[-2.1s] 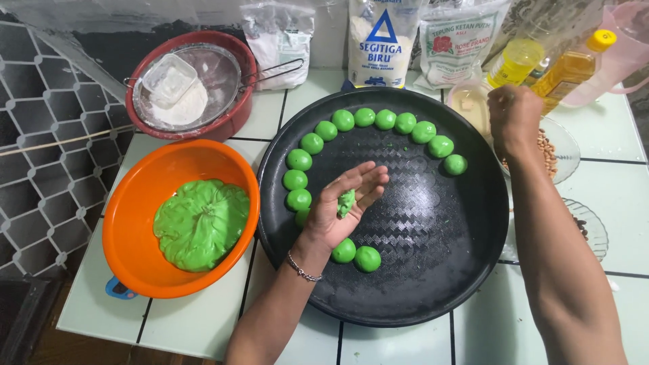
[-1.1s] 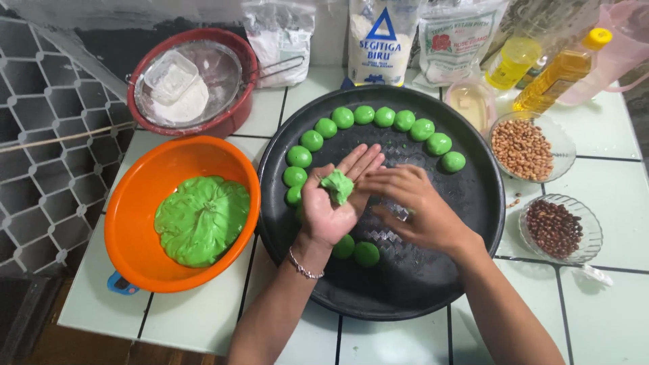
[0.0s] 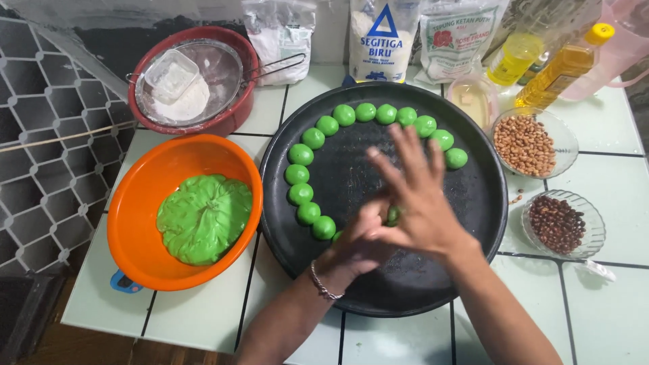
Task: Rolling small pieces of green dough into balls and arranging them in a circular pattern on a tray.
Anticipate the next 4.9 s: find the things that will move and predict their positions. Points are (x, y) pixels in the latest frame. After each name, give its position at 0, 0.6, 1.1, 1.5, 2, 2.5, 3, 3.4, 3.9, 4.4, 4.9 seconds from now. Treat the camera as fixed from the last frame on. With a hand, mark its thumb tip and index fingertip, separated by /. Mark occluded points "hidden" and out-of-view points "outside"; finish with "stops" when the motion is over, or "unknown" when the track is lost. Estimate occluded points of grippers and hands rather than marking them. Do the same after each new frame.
small piece of green dough: (392, 215) (390, 201) (376, 192) (378, 192) (383, 195) (385, 197) (381, 194) (377, 191) (385, 199) (379, 204) (382, 206)
left hand: (387, 214)/(414, 180) (397, 192)/(388, 156) (386, 186)/(368, 151) (385, 184)/(363, 151) (389, 191)/(368, 156) (392, 190)/(370, 156) (391, 188)/(369, 154) (385, 184)/(363, 152) (391, 191)/(370, 159) (373, 182)/(392, 179) (351, 174)/(381, 158)
right hand: (362, 239)/(364, 159) (386, 217)/(401, 140) (396, 208)/(417, 129) (386, 216)/(404, 134) (388, 216)/(407, 131) (390, 214)/(400, 138) (393, 213)/(404, 135) (390, 211)/(405, 131) (387, 216)/(396, 139) (387, 223)/(391, 141) (382, 208)/(366, 162)

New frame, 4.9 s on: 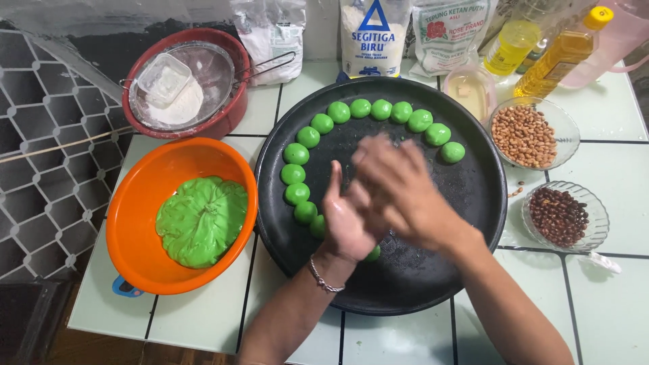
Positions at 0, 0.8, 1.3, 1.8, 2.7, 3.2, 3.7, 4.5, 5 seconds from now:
left hand: (343, 171)/(373, 153) (315, 154)/(384, 137) (339, 164)/(401, 152) (373, 177)/(416, 163) (347, 158)/(405, 155) (387, 180)/(422, 169) (337, 156)/(397, 147) (348, 180)/(381, 145) (328, 151)/(391, 145)
right hand: (374, 204)/(355, 158) (378, 217)/(347, 175) (364, 259)/(327, 207) (345, 240)/(326, 202) (353, 212)/(338, 176) (366, 198)/(356, 162) (366, 204)/(356, 167) (362, 207)/(347, 171) (374, 205)/(353, 168)

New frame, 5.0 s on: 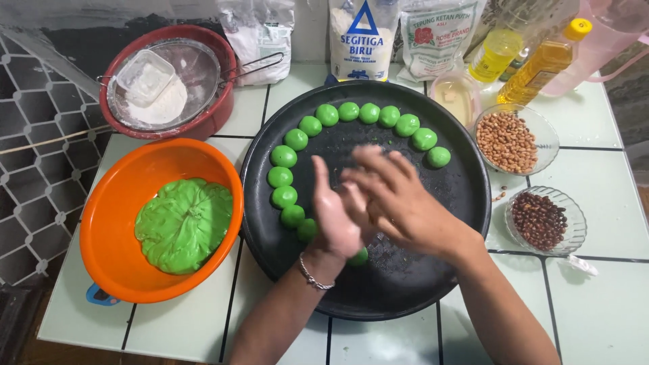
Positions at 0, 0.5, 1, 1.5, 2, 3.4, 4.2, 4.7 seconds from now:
small piece of green dough: hidden (366, 213) (368, 214) (370, 216) (372, 218) hidden hidden (380, 209)
left hand: (317, 157)/(379, 152) (305, 153)/(371, 145) (310, 158)/(371, 145) (334, 163)/(396, 163) (331, 163)/(411, 157) (326, 163)/(387, 155) (364, 181)/(410, 173) (335, 166)/(390, 157)
right hand: (363, 213)/(343, 175) (366, 223)/(340, 181) (345, 258)/(311, 224) (333, 241)/(315, 206) (349, 215)/(339, 181) (358, 216)/(340, 175) (353, 209)/(335, 175) (361, 207)/(343, 175)

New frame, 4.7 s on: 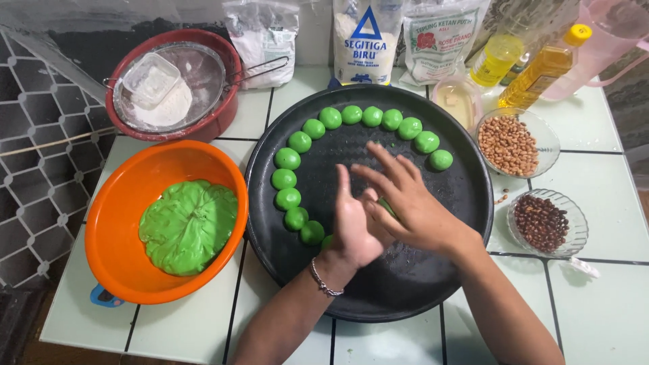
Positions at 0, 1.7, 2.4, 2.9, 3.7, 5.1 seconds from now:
left hand: (341, 167)/(396, 159) (324, 162)/(382, 152) (358, 177)/(401, 170) (369, 175)/(415, 173) (368, 185)/(370, 170) (334, 164)/(390, 161)
right hand: (367, 208)/(350, 176) (370, 231)/(346, 192) (351, 225)/(334, 198) (358, 208)/(347, 167) (349, 243)/(325, 197) (359, 217)/(344, 177)

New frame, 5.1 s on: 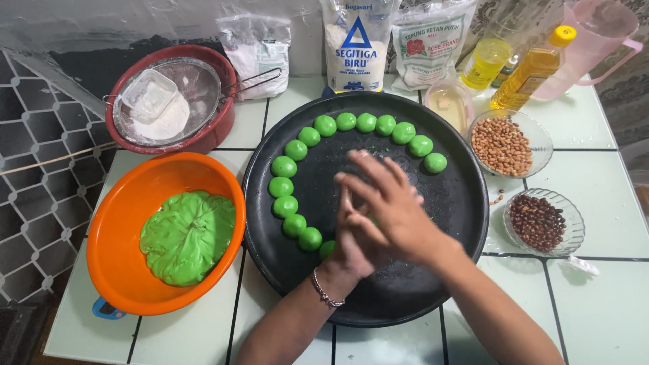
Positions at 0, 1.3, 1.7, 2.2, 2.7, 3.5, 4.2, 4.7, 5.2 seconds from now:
small piece of green dough: hidden (381, 207) (364, 215) (371, 210) (371, 208) (371, 203) (372, 209) (372, 213) hidden
left hand: (327, 173)/(383, 168) (330, 180)/(378, 169) (309, 165)/(371, 150) (320, 166)/(380, 156) (317, 162)/(372, 151) (331, 165)/(378, 154) (338, 174)/(381, 164) (313, 167)/(379, 156) (320, 161)/(387, 147)
right hand: (351, 225)/(334, 186) (359, 212)/(346, 174) (345, 230)/(330, 188) (359, 227)/(341, 182) (343, 248)/(317, 212) (364, 219)/(344, 177) (345, 232)/(327, 197) (353, 222)/(338, 184) (364, 247)/(336, 200)

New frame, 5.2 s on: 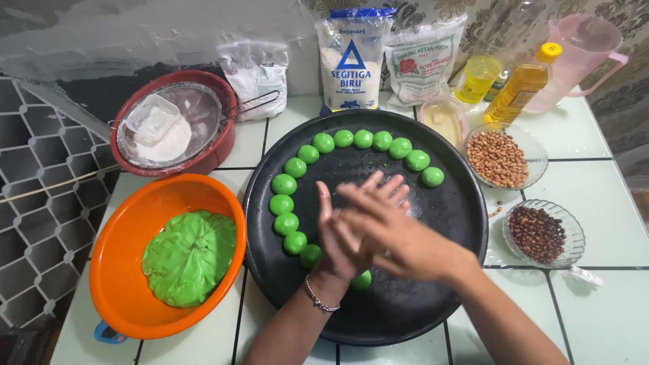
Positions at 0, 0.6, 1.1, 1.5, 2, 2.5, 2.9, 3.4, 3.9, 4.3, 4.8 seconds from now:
small piece of green dough: hidden hidden (373, 235) (370, 239) (369, 237) (367, 253) (380, 227) (375, 234) (369, 240) (364, 246) hidden
left hand: (319, 177)/(384, 162) (350, 192)/(399, 191) (330, 186)/(387, 181) (332, 185)/(391, 177) (325, 185)/(384, 173) (310, 187)/(373, 169) (316, 187)/(368, 181) (322, 190)/(371, 175) (332, 189)/(386, 173) (348, 197)/(401, 183) (369, 231)/(383, 207)
right hand: (364, 261)/(335, 215) (343, 272)/(316, 235) (348, 241)/(333, 202) (346, 249)/(332, 208) (351, 251)/(334, 207) (350, 265)/(325, 230) (369, 236)/(344, 194) (351, 261)/(323, 223) (340, 281)/(312, 256) (336, 288)/(305, 273) (339, 270)/(316, 268)

